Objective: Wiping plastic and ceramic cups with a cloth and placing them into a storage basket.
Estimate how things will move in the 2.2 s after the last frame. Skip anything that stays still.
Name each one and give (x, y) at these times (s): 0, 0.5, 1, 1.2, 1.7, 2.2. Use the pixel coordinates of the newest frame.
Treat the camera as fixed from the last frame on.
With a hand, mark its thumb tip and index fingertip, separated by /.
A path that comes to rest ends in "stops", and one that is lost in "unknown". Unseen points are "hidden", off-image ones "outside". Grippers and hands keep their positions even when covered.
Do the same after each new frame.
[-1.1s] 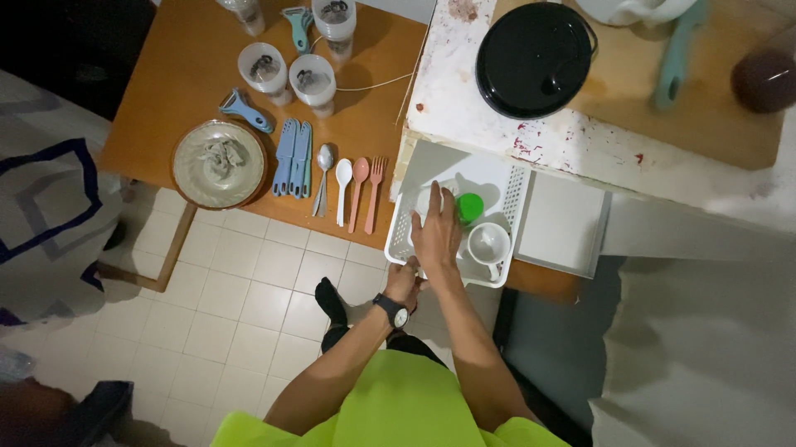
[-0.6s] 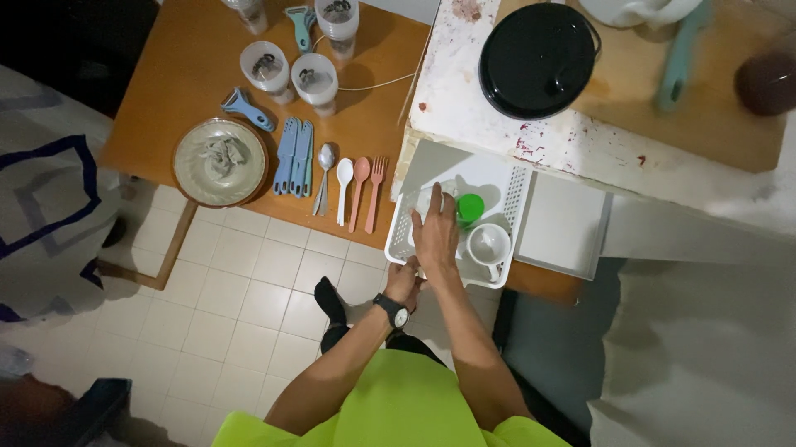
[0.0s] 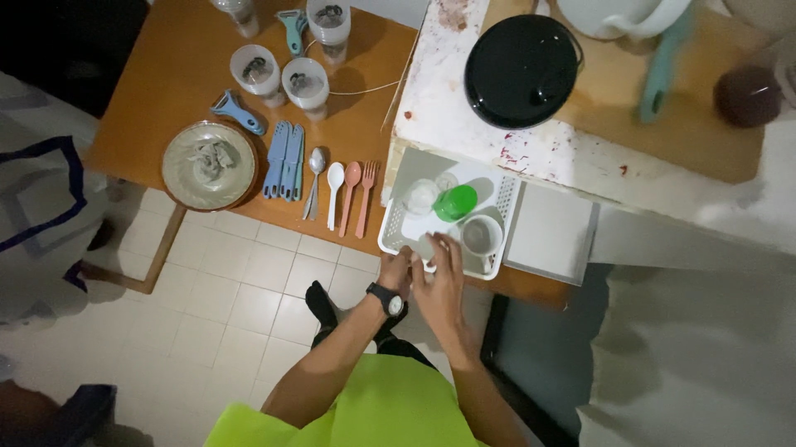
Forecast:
clear plastic cup: (306, 84) (306, 84) (306, 84) (306, 84) (311, 83) (305, 58)
left hand: (409, 247)/(417, 242) (420, 213)/(431, 216) (297, 197)/(303, 191) (276, 146)/(284, 141) (281, 95)/(299, 90) (273, 99)/(287, 105)
right hand: (417, 256)/(430, 230) (411, 286)/(409, 268) (303, 205)/(303, 193) (279, 134)/(280, 125) (289, 92)/(292, 89) (260, 69)/(261, 65)

